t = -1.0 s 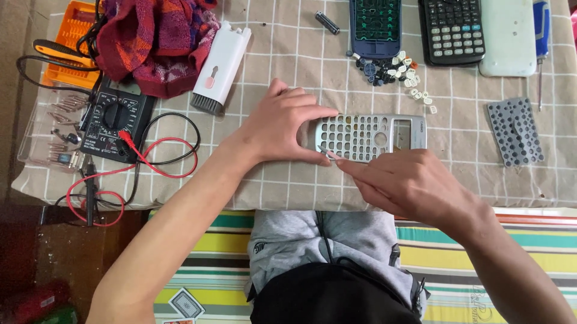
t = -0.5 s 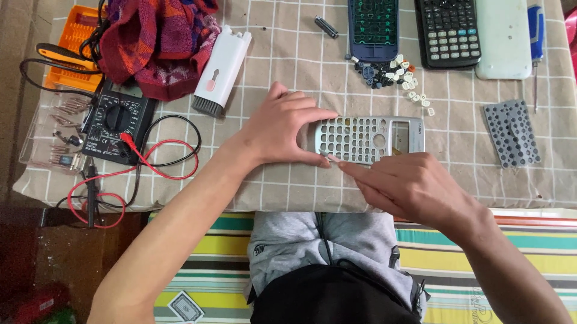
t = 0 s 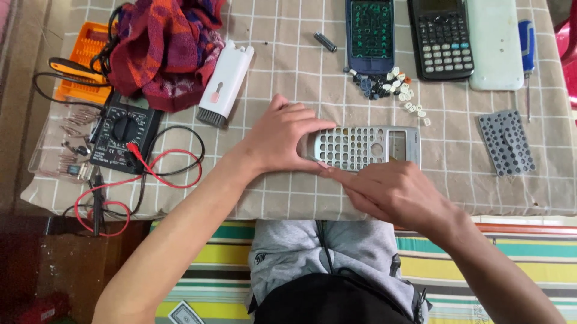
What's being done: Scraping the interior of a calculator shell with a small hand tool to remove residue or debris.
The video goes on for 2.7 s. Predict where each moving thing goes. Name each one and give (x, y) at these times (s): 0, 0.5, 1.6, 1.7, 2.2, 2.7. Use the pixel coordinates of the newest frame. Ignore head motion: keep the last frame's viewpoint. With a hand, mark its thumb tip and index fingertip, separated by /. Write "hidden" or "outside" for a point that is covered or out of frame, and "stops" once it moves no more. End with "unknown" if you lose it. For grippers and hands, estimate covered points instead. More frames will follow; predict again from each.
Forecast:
small pink scraping tool: (332, 169) (331, 145) (349, 156) (351, 158) (349, 164) (345, 161)
left hand: (328, 180)/(333, 127) (332, 181)/(334, 126) (325, 151)/(312, 82) (338, 190)/(358, 106) (329, 181)/(328, 127) (330, 177)/(328, 132)
right hand: (350, 187)/(330, 172) (347, 159)/(335, 149) (354, 166)/(351, 151) (354, 167)/(352, 155) (348, 175)/(339, 159) (346, 172)/(339, 163)

